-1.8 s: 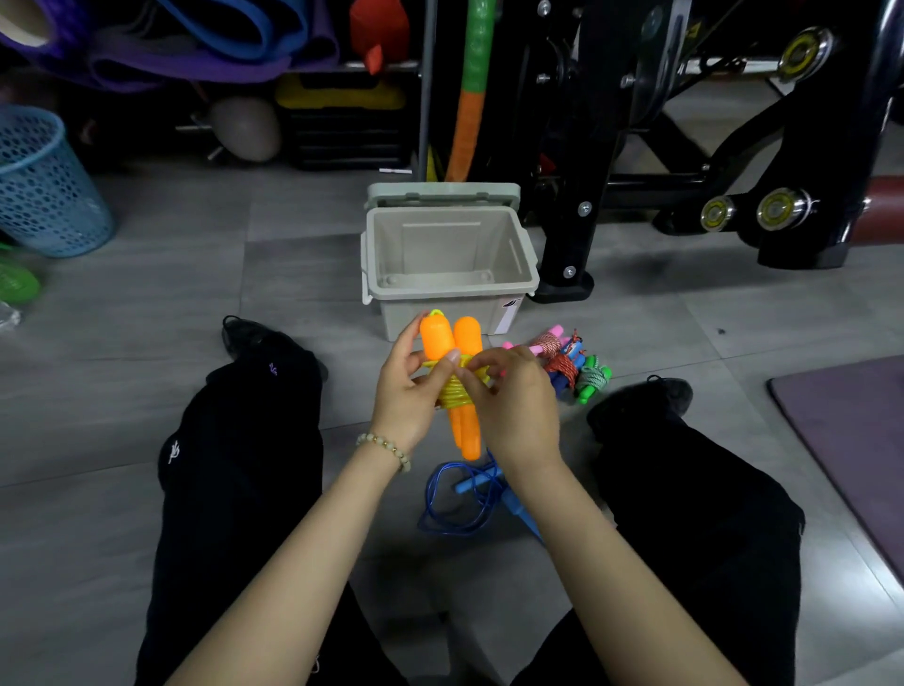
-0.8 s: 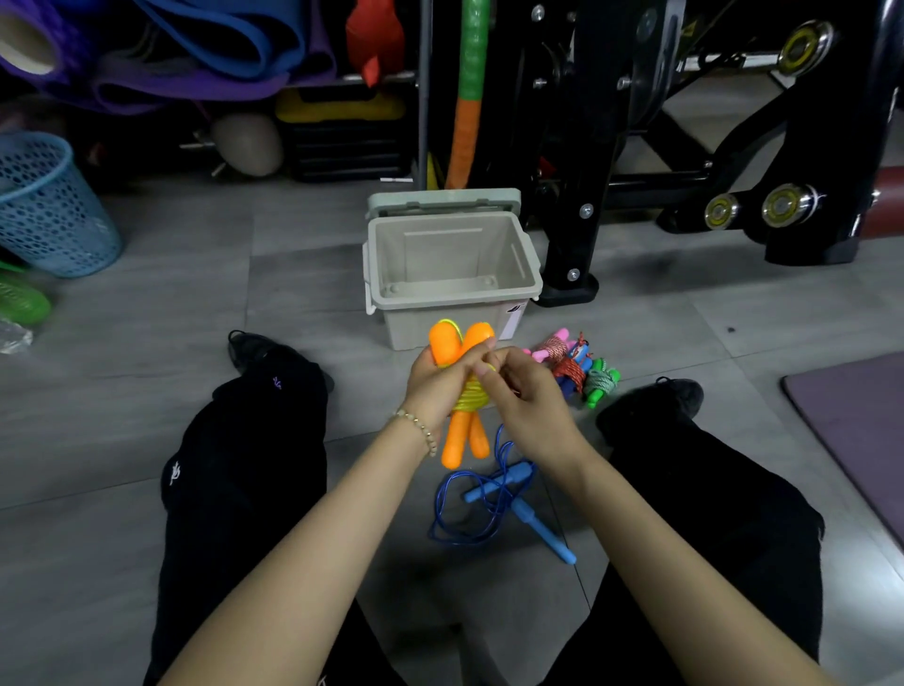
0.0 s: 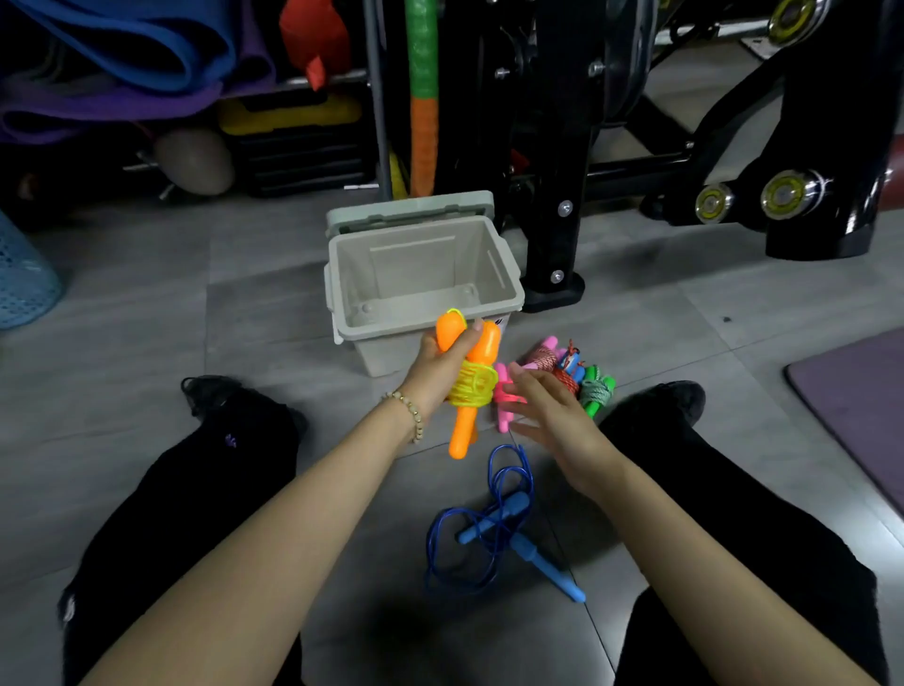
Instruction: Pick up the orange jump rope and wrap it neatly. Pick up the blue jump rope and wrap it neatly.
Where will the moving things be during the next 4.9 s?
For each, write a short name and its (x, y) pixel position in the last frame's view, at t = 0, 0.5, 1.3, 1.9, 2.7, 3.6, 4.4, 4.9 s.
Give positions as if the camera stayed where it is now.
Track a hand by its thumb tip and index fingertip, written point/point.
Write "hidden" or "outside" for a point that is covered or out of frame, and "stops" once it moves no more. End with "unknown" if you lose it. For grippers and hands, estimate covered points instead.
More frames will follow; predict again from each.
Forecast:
orange jump rope with yellow cord: (472, 382) (576, 370) (578, 414) (568, 436) stops
blue jump rope: (497, 537) (497, 537) (497, 537) (507, 516) (492, 483) (483, 402) (365, 299) (448, 426)
left hand: (491, 319)/(474, 342) (526, 341)/(526, 362) (530, 451)/(513, 478) (517, 442)/(521, 454) (471, 425)/(464, 426) (451, 363)/(438, 368) (416, 233)/(404, 255) (498, 382)/(502, 390)
right hand: (505, 371)/(498, 379) (563, 367)/(565, 373) (556, 417)/(570, 426) (537, 450)/(517, 469) (514, 482)/(521, 479) (530, 355)/(525, 354) (488, 349)/(488, 395) (521, 317)/(510, 327)

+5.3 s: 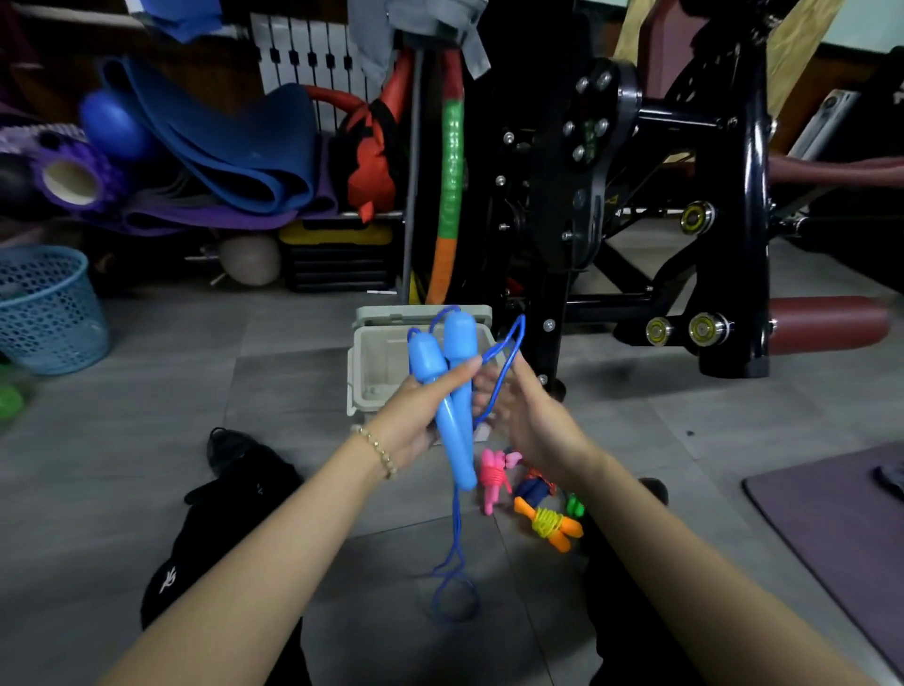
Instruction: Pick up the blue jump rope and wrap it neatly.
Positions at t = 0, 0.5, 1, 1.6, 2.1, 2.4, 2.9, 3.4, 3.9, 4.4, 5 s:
blue jump rope: (451, 396) (388, 333) (445, 434) (463, 423) (479, 410) (475, 412) (476, 405) (482, 405) (476, 397) (456, 396) (416, 383)
left hand: (482, 363)/(485, 375) (410, 301)/(410, 304) (484, 418)/(492, 414) (504, 423)/(512, 413) (510, 417)/(507, 422) (505, 418)/(502, 420) (504, 415)/(497, 382) (508, 427)/(507, 428) (497, 426)/(501, 420) (478, 413)/(487, 417) (436, 385)/(447, 386)
right hand: (499, 355)/(464, 372) (515, 379)/(484, 406) (460, 379)/(452, 349) (453, 379)/(458, 347) (458, 376)/(469, 328) (462, 374)/(470, 334) (462, 367)/(470, 328) (472, 365)/(479, 329) (466, 361)/(474, 322) (497, 342)/(437, 386) (460, 432)/(457, 429)

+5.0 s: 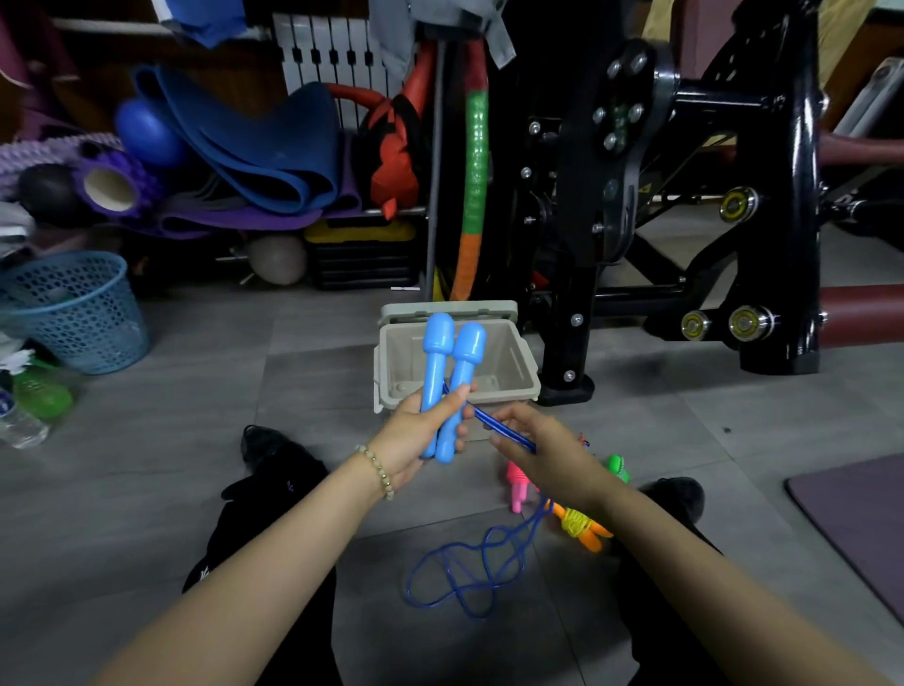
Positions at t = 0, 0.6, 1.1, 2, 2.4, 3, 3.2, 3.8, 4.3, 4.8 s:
blue jump rope: (448, 386) (465, 408) (515, 418) (522, 433) (497, 426) (470, 400) (471, 395) (464, 371) (453, 424) (500, 441)
left hand: (466, 387)/(477, 387) (478, 422)/(480, 443) (530, 443)/(498, 455) (532, 449)/(505, 466) (516, 426)/(489, 466) (481, 386)/(482, 433) (484, 380)/(475, 408) (469, 350)/(470, 382) (465, 399)/(465, 430) (523, 457)/(483, 460)
right hand: (491, 435)/(488, 432) (515, 389)/(524, 379) (498, 380)/(530, 383) (562, 316)/(489, 409) (543, 417)/(475, 405) (467, 443)/(466, 439) (471, 430)/(464, 428) (490, 394)/(499, 430) (493, 411)/(514, 405) (496, 408)/(531, 409)

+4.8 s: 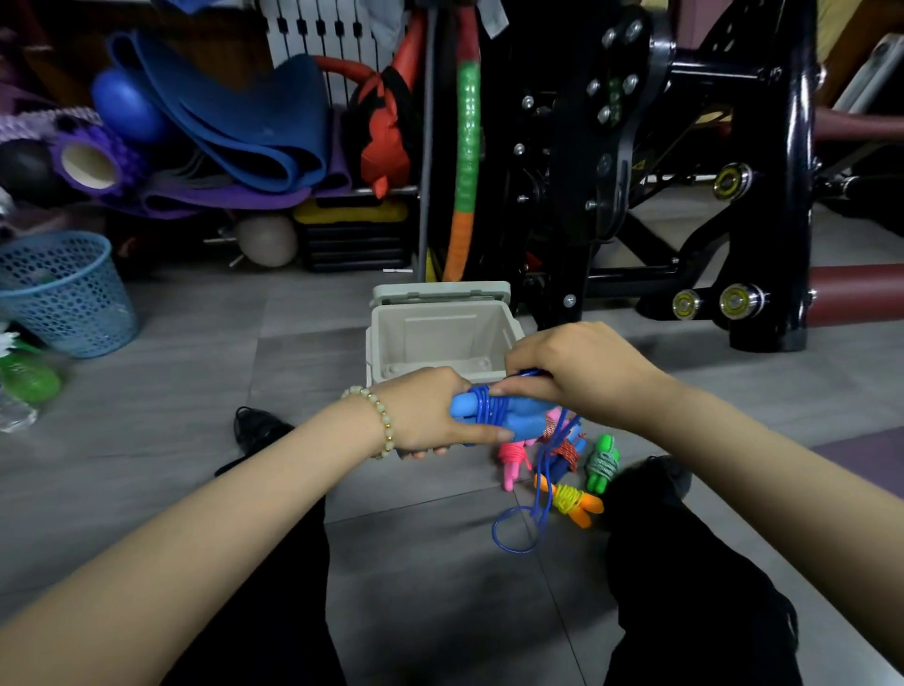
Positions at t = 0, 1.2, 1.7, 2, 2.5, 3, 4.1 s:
blue jump rope: (489, 414) (485, 422) (449, 363) (445, 364) (454, 358) (433, 367) (465, 402)
left hand: (512, 430)/(473, 434) (504, 402)/(470, 449) (450, 324)/(473, 389) (444, 328)/(460, 391) (452, 325)/(470, 361) (437, 336)/(445, 360) (486, 421)/(448, 411)
right hand: (484, 381)/(520, 382) (499, 313)/(482, 368) (478, 393)/(460, 370) (463, 393)/(452, 357) (482, 387)/(477, 414) (473, 399)/(488, 431) (488, 402)/(495, 387)

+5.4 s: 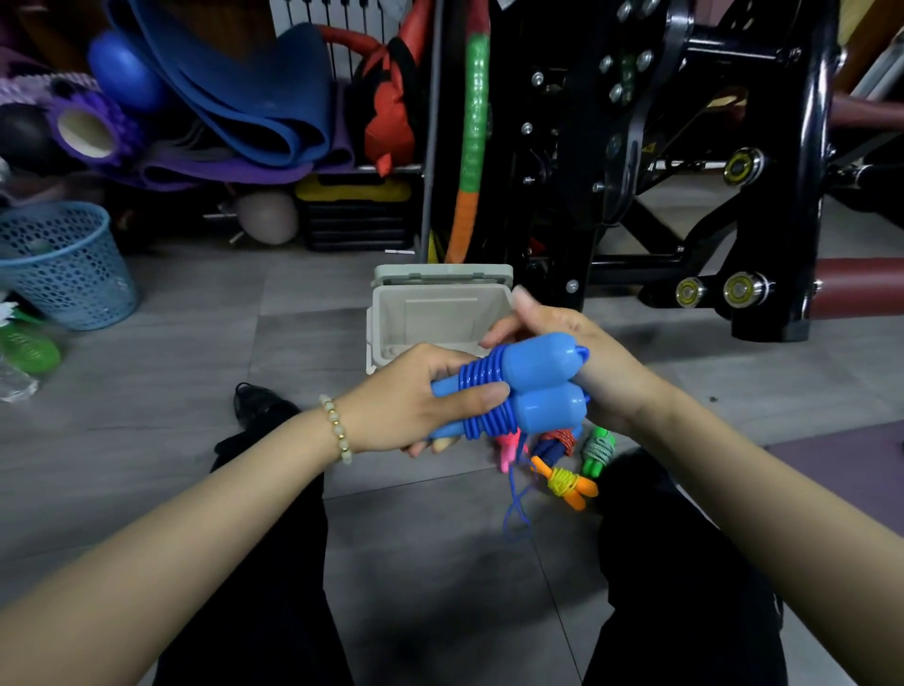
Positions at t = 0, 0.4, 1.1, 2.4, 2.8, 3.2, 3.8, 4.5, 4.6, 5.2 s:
blue jump rope: (492, 395) (479, 381) (449, 358) (477, 375) (475, 396) (488, 384) (504, 415) (472, 377) (454, 349) (455, 339)
left hand: (515, 383)/(500, 417) (493, 365)/(472, 401) (451, 333)/(460, 367) (505, 407)/(475, 390) (497, 425)/(478, 397) (515, 396)/(468, 388) (521, 419)/(481, 418) (468, 337)/(467, 408) (443, 312)/(453, 386) (437, 305)/(456, 347)
right hand: (514, 305)/(487, 360) (494, 360)/(461, 343) (481, 376)/(467, 380) (480, 359)/(508, 384) (498, 401)/(483, 388) (482, 378)/(520, 370) (482, 362)/(527, 391) (497, 376)/(478, 384) (492, 378)/(475, 385) (484, 378)/(492, 407)

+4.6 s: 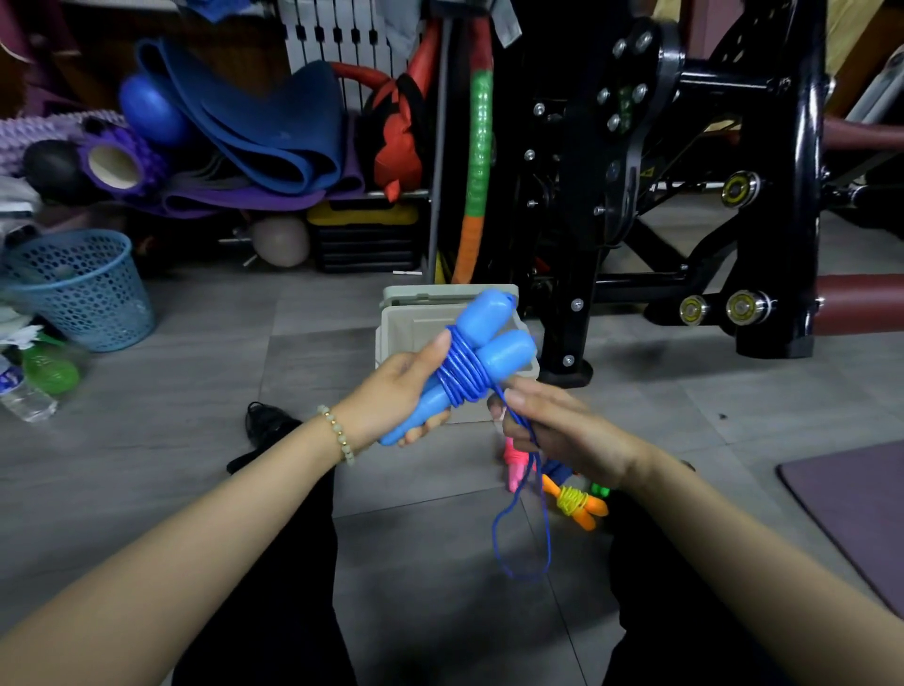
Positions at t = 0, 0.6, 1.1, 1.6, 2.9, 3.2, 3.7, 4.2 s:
blue jump rope: (462, 368) (463, 358) (464, 408) (468, 436) (493, 449) (472, 428) (454, 385) (450, 368)
left hand: (451, 332)/(461, 403) (446, 326)/(464, 365) (471, 385)/(470, 401) (482, 411)/(482, 429) (513, 477)/(511, 442) (498, 426)/(494, 430) (473, 378)/(458, 408) (454, 344)/(462, 382)
right hand: (499, 395)/(482, 402) (491, 395)/(499, 424) (483, 395)/(514, 406) (495, 440)/(485, 426) (469, 399)/(485, 428) (512, 345)/(476, 383) (480, 413)/(468, 411) (479, 400)/(459, 405)

